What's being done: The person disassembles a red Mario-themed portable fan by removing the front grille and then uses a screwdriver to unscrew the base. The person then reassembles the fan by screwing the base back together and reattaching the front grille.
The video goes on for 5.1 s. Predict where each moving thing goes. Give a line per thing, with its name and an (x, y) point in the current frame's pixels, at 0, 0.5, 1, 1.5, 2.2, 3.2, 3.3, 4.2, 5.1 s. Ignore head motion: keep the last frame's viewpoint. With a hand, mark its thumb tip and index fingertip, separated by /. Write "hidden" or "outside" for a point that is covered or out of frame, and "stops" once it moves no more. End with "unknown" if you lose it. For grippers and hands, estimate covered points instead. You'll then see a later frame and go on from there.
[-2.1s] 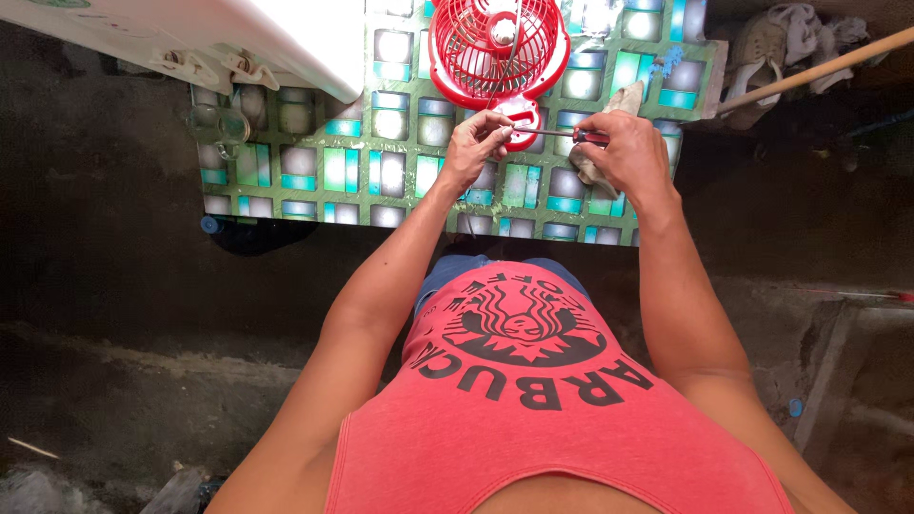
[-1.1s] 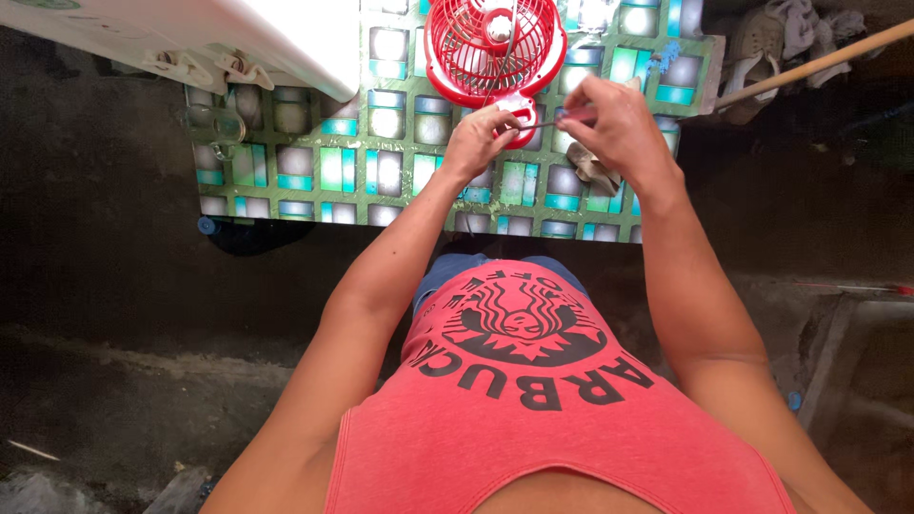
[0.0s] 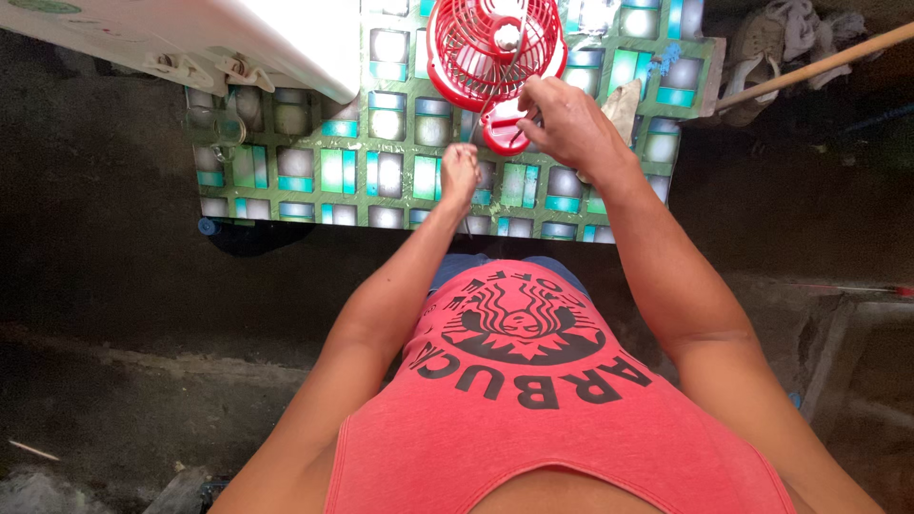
red-handled screwdriver: (526, 117) (529, 141) (523, 161) stops
left hand: (467, 147)/(475, 150) (511, 160)/(503, 158) (510, 161)/(503, 154) (513, 160)/(505, 162) stops
right hand: (520, 123)/(527, 104) (546, 140)/(544, 129) (521, 163)/(541, 158) (522, 159)/(544, 160) (512, 159)/(538, 156) (517, 167)/(538, 151) (522, 160)/(527, 150) (514, 181)/(531, 155) (518, 161)/(543, 162)

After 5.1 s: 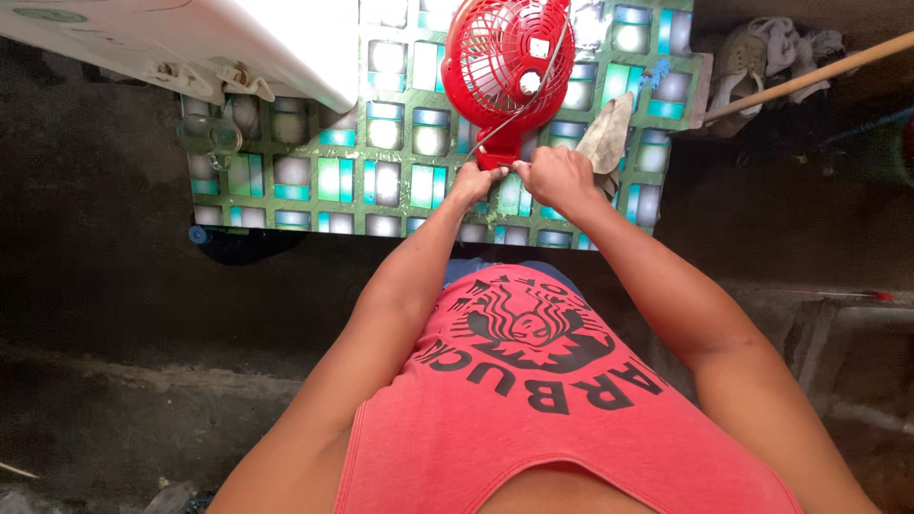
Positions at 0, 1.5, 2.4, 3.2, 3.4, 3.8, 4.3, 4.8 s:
red-handled screwdriver: (518, 168) (516, 171) (517, 170) (513, 175) (525, 146) (546, 151) (528, 168) (528, 170)
left hand: (506, 171)/(501, 171) (507, 172)/(503, 175) (512, 175)/(502, 182) (510, 175)/(503, 182) (503, 170)/(495, 167) (501, 173)/(505, 175) (481, 124)/(487, 107) (486, 126)/(491, 108)
right hand: (517, 165)/(540, 166) (515, 177)/(531, 169) (518, 170)/(533, 168) (521, 175)/(530, 178) (525, 151)/(547, 152) (553, 155)/(556, 168) (537, 178)/(535, 187) (536, 179)/(539, 185)

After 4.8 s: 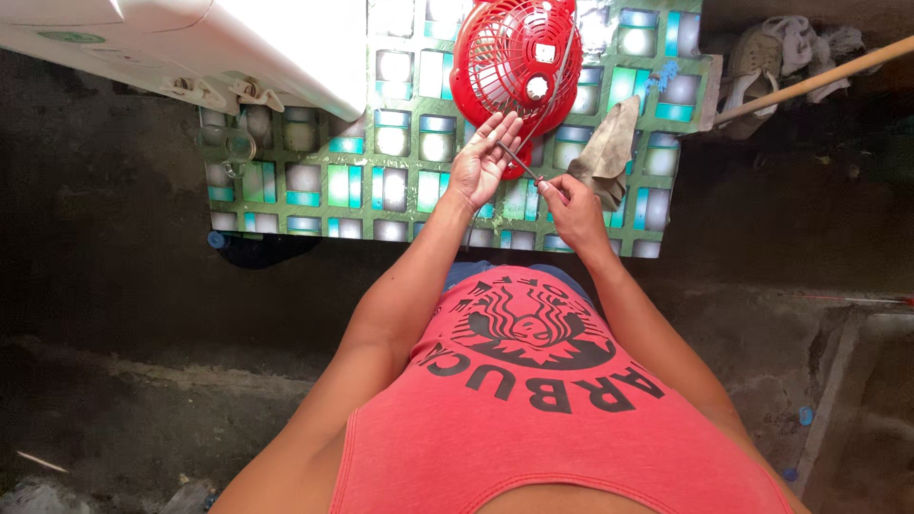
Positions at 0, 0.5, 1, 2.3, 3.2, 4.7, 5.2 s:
red-handled screwdriver: (536, 176) (531, 180) (536, 180) (532, 182) (541, 167) (553, 167) (555, 172)
left hand: (493, 132)/(499, 114) (488, 136)/(491, 137) (480, 145)/(488, 154) (438, 158)/(438, 148) (487, 146)/(494, 138) (500, 152)/(506, 146) (503, 160)/(506, 154)
right hand: (543, 185)/(547, 191) (533, 194)/(545, 188) (539, 188)/(548, 190) (536, 190)/(545, 189) (546, 176)/(555, 168) (555, 177)/(564, 166) (559, 177)/(567, 175)

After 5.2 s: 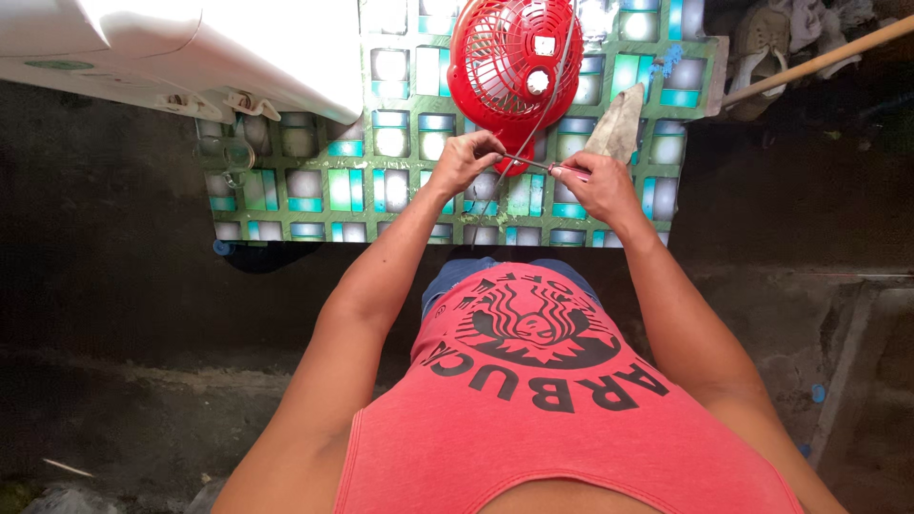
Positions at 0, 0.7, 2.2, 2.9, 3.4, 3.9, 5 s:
red-handled screwdriver: (550, 167) (529, 144) (510, 141) (513, 143) stops
right hand: (554, 172)/(563, 169) (529, 151)/(544, 143) (513, 135)/(535, 144) (511, 159)/(519, 127) (503, 143)/(518, 134) (511, 135)/(532, 140) (511, 156)/(521, 135)

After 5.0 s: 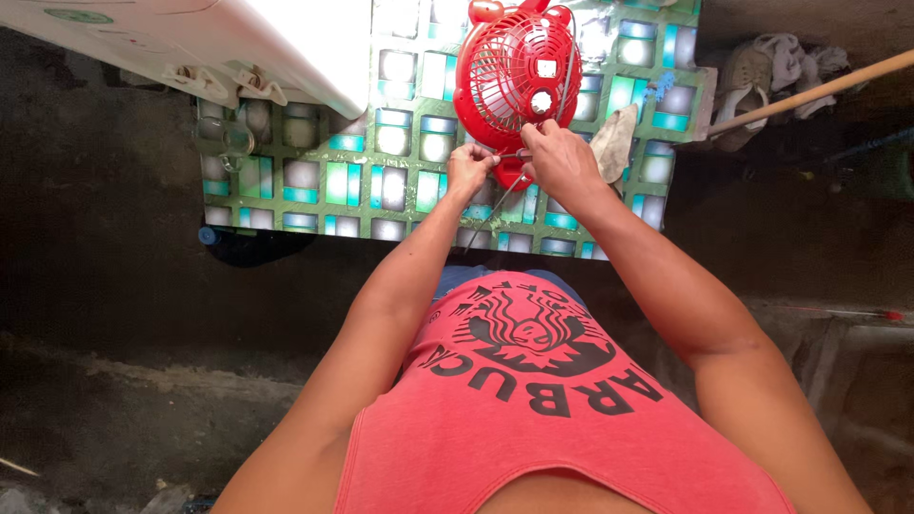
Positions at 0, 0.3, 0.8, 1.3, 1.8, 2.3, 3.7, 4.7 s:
red-handled screwdriver: (523, 154) (517, 156) (530, 162) (532, 162) (534, 164) (535, 169) (547, 171) (546, 172)
left hand: (496, 159)/(489, 158) (496, 158)/(490, 158) (507, 166)/(501, 164) (507, 166)/(500, 165) (508, 168)/(500, 167) (508, 170)/(500, 169) (490, 137)/(494, 140) (489, 136)/(495, 136)
right hand: (522, 162)/(531, 142) (517, 150)/(545, 154) (529, 149)/(553, 156) (531, 155)/(561, 164) (534, 156)/(563, 166) (538, 154)/(562, 164) (562, 164)/(563, 187) (562, 165)/(562, 187)

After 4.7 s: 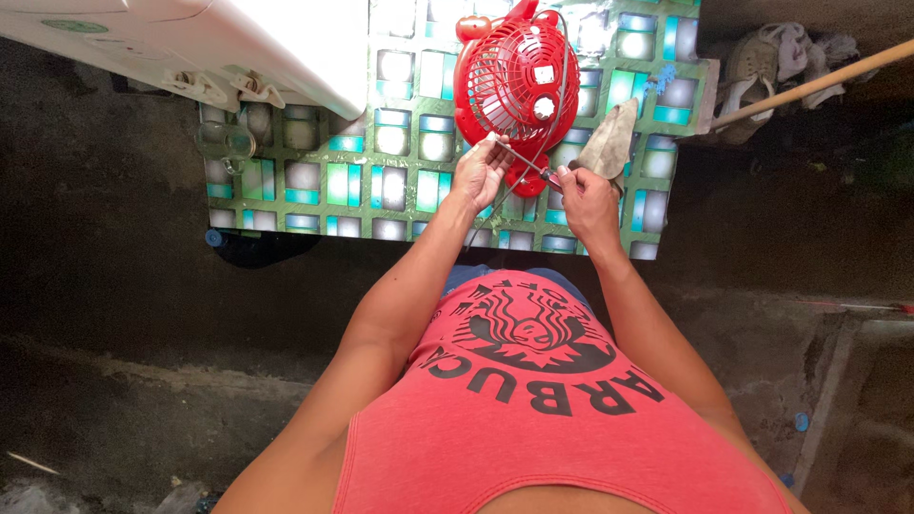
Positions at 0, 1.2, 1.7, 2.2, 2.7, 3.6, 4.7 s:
red-handled screwdriver: (546, 174) (550, 171) (542, 177) (537, 177) (533, 162) (519, 150) (503, 152)
left hand: (489, 137)/(496, 138) (490, 133)/(492, 129) (493, 145)/(493, 137) (497, 157)/(498, 150) (495, 151)/(495, 144) (490, 155)/(486, 151) (481, 152)/(474, 156)
right hand: (561, 168)/(562, 189) (563, 165)/(561, 186) (550, 179)/(562, 184) (544, 179)/(558, 186) (536, 159)/(552, 166) (520, 156)/(534, 142) (503, 158)/(517, 152)

